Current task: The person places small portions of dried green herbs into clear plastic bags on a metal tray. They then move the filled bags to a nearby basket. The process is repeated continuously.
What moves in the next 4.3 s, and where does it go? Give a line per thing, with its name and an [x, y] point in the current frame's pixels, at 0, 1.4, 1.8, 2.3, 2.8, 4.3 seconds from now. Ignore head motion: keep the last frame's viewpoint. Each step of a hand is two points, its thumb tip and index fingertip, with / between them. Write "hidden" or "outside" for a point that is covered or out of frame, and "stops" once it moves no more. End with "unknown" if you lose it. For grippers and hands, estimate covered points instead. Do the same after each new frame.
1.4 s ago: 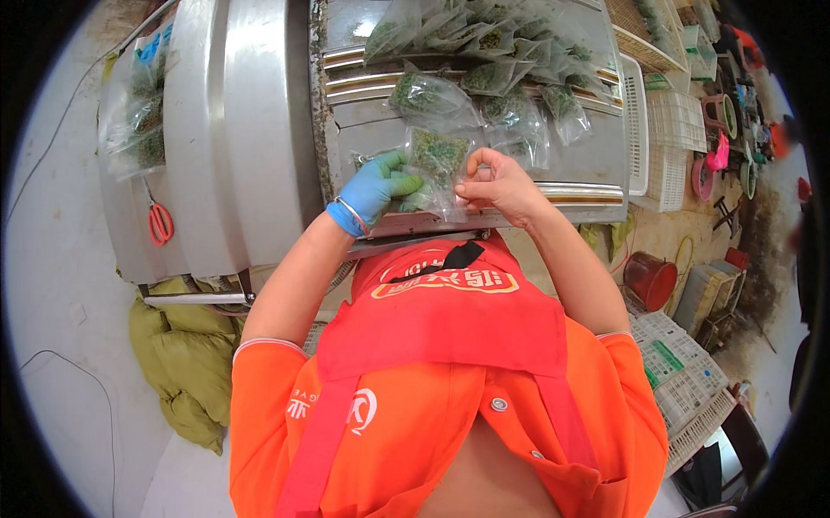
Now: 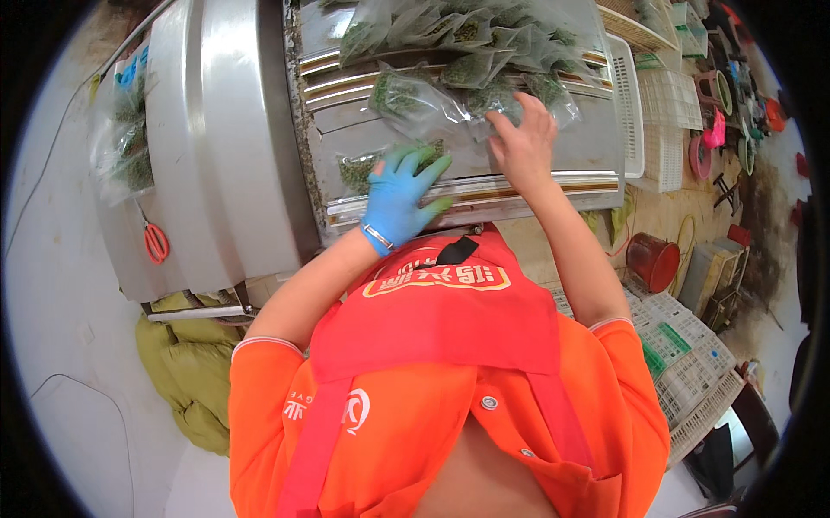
clear bag of green herbs: [493, 104] [469, 140] [471, 157] stops
clear bag of green herbs: [507, 126] [507, 126] [507, 126] [525, 149] [519, 157] [523, 144]
left hand: [441, 197]/[447, 157] [448, 168]/[481, 146] [450, 194]/[479, 165] [509, 144]/[516, 162] [507, 159]/[522, 167] [493, 168]/[526, 142]
right hand: [493, 137]/[495, 122] [492, 201]/[493, 184] [517, 177]/[517, 162] [555, 151]/[552, 144] [551, 198]/[552, 172] [531, 200]/[532, 181]

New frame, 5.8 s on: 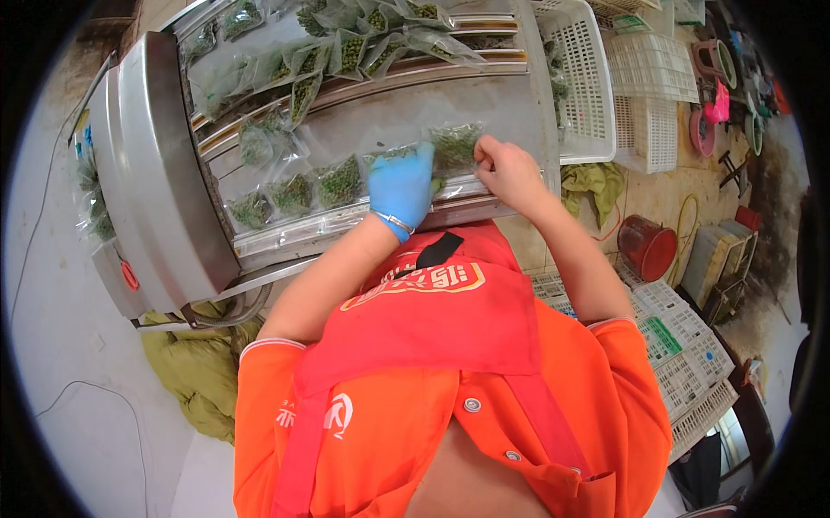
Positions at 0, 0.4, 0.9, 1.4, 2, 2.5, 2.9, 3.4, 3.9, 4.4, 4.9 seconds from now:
clear bag of green herbs: [454, 146] [453, 144] [452, 152] [442, 159] [431, 165] stops
clear bag of green herbs: [444, 47] [444, 47] [444, 47] [464, 127] [499, 150] [499, 146] [495, 141] [499, 147] hidden hidden hidden
clear bag of green herbs: hidden hidden hidden hidden hidden hidden hidden [303, 97] [303, 97] [241, 132] [229, 187]
clear bag of green herbs: [266, 142] [266, 142] [266, 142] [266, 142] [266, 142] [266, 142] [266, 142] [266, 142] [266, 142] [269, 141] [283, 176]
left hand: [436, 182]/[431, 144] [432, 171]/[462, 147] [450, 202]/[471, 160] [449, 121]/[446, 122] [467, 176]/[474, 129] [481, 173]/[479, 124] [475, 163]/[513, 139] [480, 179]/[510, 147] [317, 201]/[303, 179] [239, 158]/[233, 154] [204, 170]/[202, 167]
right hand: [480, 174]/[482, 157] [478, 205]/[477, 187] [478, 106]/[488, 72] [491, 149]/[488, 135] [519, 175]/[529, 163] [526, 166]/[529, 154] [516, 192]/[520, 172] [525, 196]/[528, 189] [390, 148]/[367, 138] [292, 125]/[288, 122] [232, 162]/[248, 153]

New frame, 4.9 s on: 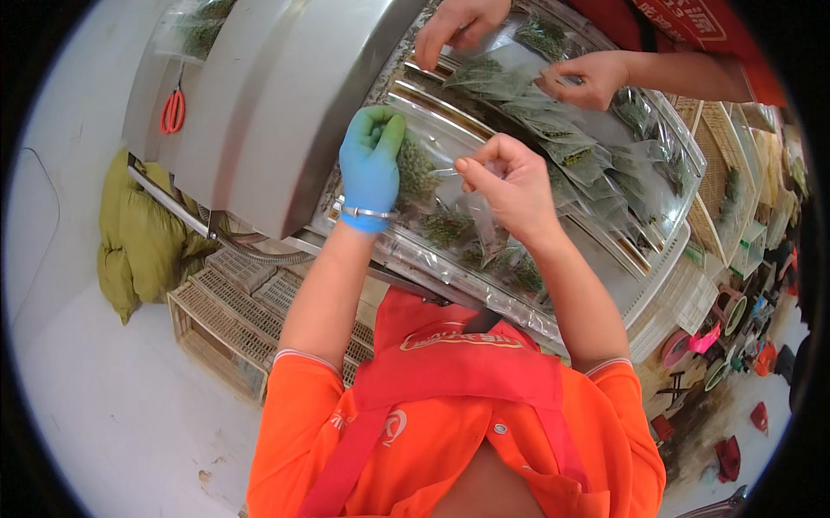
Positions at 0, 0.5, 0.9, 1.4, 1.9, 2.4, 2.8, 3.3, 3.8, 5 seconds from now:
clear bag of green herbs: [412, 168] [405, 155] [419, 142] [419, 141] [409, 139] [399, 138] [391, 137] stops
clear bag of green herbs: [486, 227] hidden hidden hidden [476, 186] [449, 198] [451, 181] [468, 178] [461, 172] [461, 172]
clear bag of green herbs: hidden hidden hidden hidden hidden hidden hidden hidden [552, 180] [514, 246]
left hand: [399, 120]/[396, 113] [435, 165]/[426, 130] [428, 151]/[427, 123] [431, 144]/[429, 112] [463, 165]/[460, 136] [433, 138]/[431, 130] [452, 187]/[468, 148] [459, 187]/[480, 154] [520, 198]/[538, 168] [505, 204]/[506, 197]
right hand: [455, 163]/[470, 168] [470, 148]/[480, 133] [475, 143]/[481, 141] [477, 141]/[485, 139] [488, 111]/[496, 119] [488, 170]/[495, 172] [508, 170]/[508, 160] [515, 164]/[514, 150] [609, 237]/[621, 209] [556, 237]/[558, 241]

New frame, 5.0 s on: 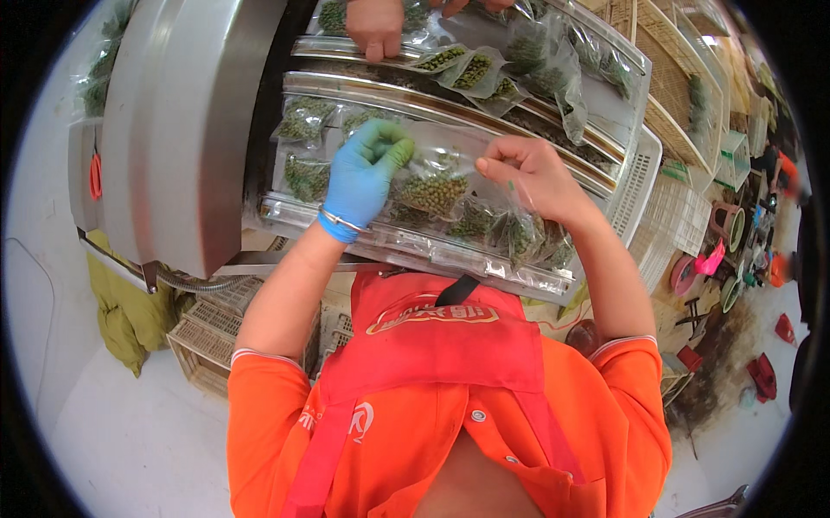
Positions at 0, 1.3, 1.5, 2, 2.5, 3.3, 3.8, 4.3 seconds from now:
clear bag of green herbs: [431, 188] [435, 149] stops
clear bag of green herbs: [499, 93] [507, 125] [516, 153] [495, 190] [489, 180] [490, 171] stops
clear bag of green herbs: [521, 233] [532, 209] [542, 241] [556, 239] [554, 222] [551, 199] [554, 177] [530, 200]
left hand: [411, 148]/[410, 141] [449, 168]/[454, 113] [491, 166]/[496, 138] [479, 146]/[478, 142] [484, 194]/[501, 158] [424, 100]/[439, 92] [543, 167]/[532, 138] [527, 164]/[521, 153]
right hand: [476, 167]/[484, 173] [539, 127]/[536, 139] [541, 149]/[534, 163] [529, 163]/[540, 175] [540, 161]/[555, 154] [548, 129]/[556, 127] [581, 162]/[576, 170] [557, 180]/[567, 189]

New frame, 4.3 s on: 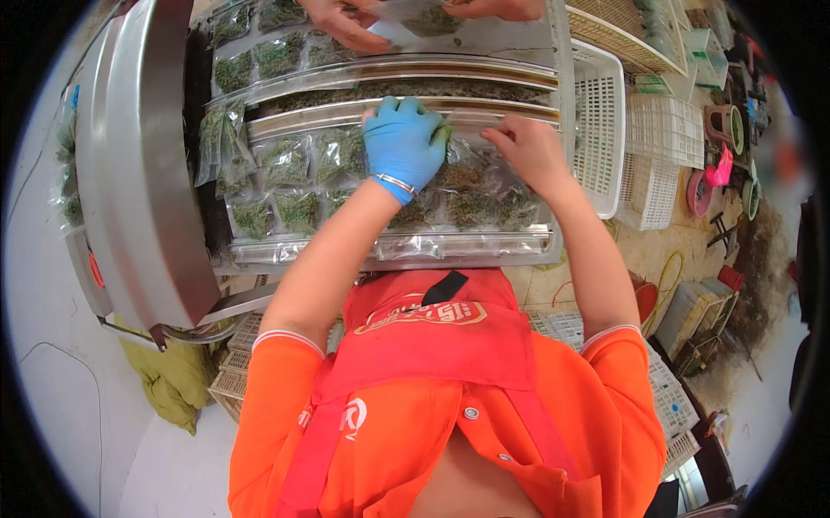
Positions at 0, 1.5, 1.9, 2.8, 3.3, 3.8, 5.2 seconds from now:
steel vacuum sealer lid: [132, 175] [132, 175] [132, 175] [132, 175] [132, 175] [132, 175] [116, 192]
clear bag of green herbs: [460, 166] hidden hidden hidden [469, 150] stops
clear bag of green herbs: hidden [542, 150] [553, 176] [528, 161] hidden hidden [519, 164]
bunch of clear herb bags: [223, 140] [223, 140] [223, 140] [223, 140] [223, 140] [206, 146] [400, 229]
left hand: [445, 131]/[435, 122] [518, 146]/[512, 110] [535, 131]/[533, 131] [519, 176]/[518, 135] [352, 147]/[315, 94] [191, 163]/[185, 137] [131, 308]/[134, 308]
right hand: [484, 133]/[502, 139] [562, 128]/[562, 114] [575, 136]/[575, 132] [543, 119]/[546, 111] [501, 167]/[494, 126] [510, 164]/[499, 122] [171, 336]/[153, 319]

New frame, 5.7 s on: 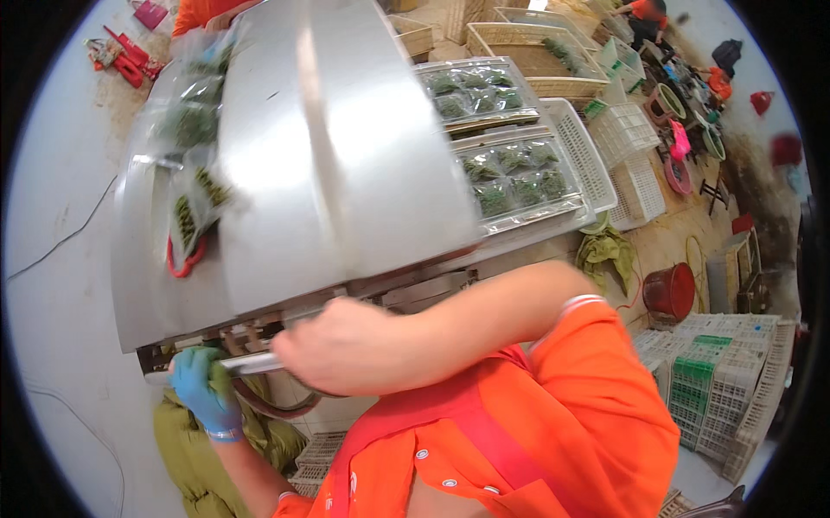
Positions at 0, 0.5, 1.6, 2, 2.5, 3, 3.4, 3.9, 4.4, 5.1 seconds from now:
steel vacuum sealer lid: [285, 168] [460, 147] [376, 149] stops
vacuum-sealed herb bag: hidden [198, 289] [198, 289] [184, 299] [153, 294] hidden hidden hidden hidden hidden
vacuum-sealed herb bag: hidden [217, 282] [217, 282] [203, 291] [158, 297] hidden hidden hidden hidden hidden
vacuum-sealed herb bag: hidden [240, 276] [240, 276] [240, 276] [170, 306] hidden hidden hidden hidden hidden
vacuum-sealed herb bag: hidden [264, 267] [264, 267] [264, 267] [175, 310] hidden hidden hidden hidden hidden
vacuum-sealed herb bag: hidden [287, 257] [287, 257] [268, 267] [170, 309] hidden hidden hidden hidden hidden
vacuum-sealed herb bag: hidden [172, 272] [172, 272] [172, 272] [172, 272] [172, 272] [172, 272] [149, 282] hidden hidden
vacuum-sealed herb bag: hidden [192, 254] [192, 254] [192, 254] [192, 254] [190, 278] [181, 286] [159, 287] hidden hidden
vacuum-sealed herb bag: hidden [210, 247] [210, 247] [210, 247] [210, 247] [204, 270] [195, 279] [170, 288] hidden hidden
vacuum-sealed herb bag: hidden [230, 240] [230, 240] [230, 240] [230, 240] [230, 240] [230, 245] [181, 291] hidden hidden
vacuum-sealed herb bag: hidden [256, 221] [256, 221] [256, 221] [256, 221] [256, 221] [259, 224] [187, 290] hidden hidden
vacuum-sealed herb bag: hidden [278, 214] [278, 214] [278, 214] [278, 214] [278, 214] [280, 214] [194, 288] hidden hidden
left hand: [219, 352]/[212, 360] [442, 299]/[436, 290] [244, 308]/[226, 296] [219, 305]/[193, 293] [154, 314]/[158, 314] [198, 293]/[193, 268] [228, 283]/[225, 249] [182, 312]/[179, 294] [163, 284]/[163, 272] [311, 500]/[337, 507]
right hand: [316, 370]/[316, 346] [556, 239]/[568, 251] [278, 309]/[263, 307] [286, 285]/[258, 272] [182, 319]/[166, 303] [203, 289]/[196, 268] [259, 235]/[259, 209] [192, 313]/[185, 291] [199, 347]/[194, 329] outside

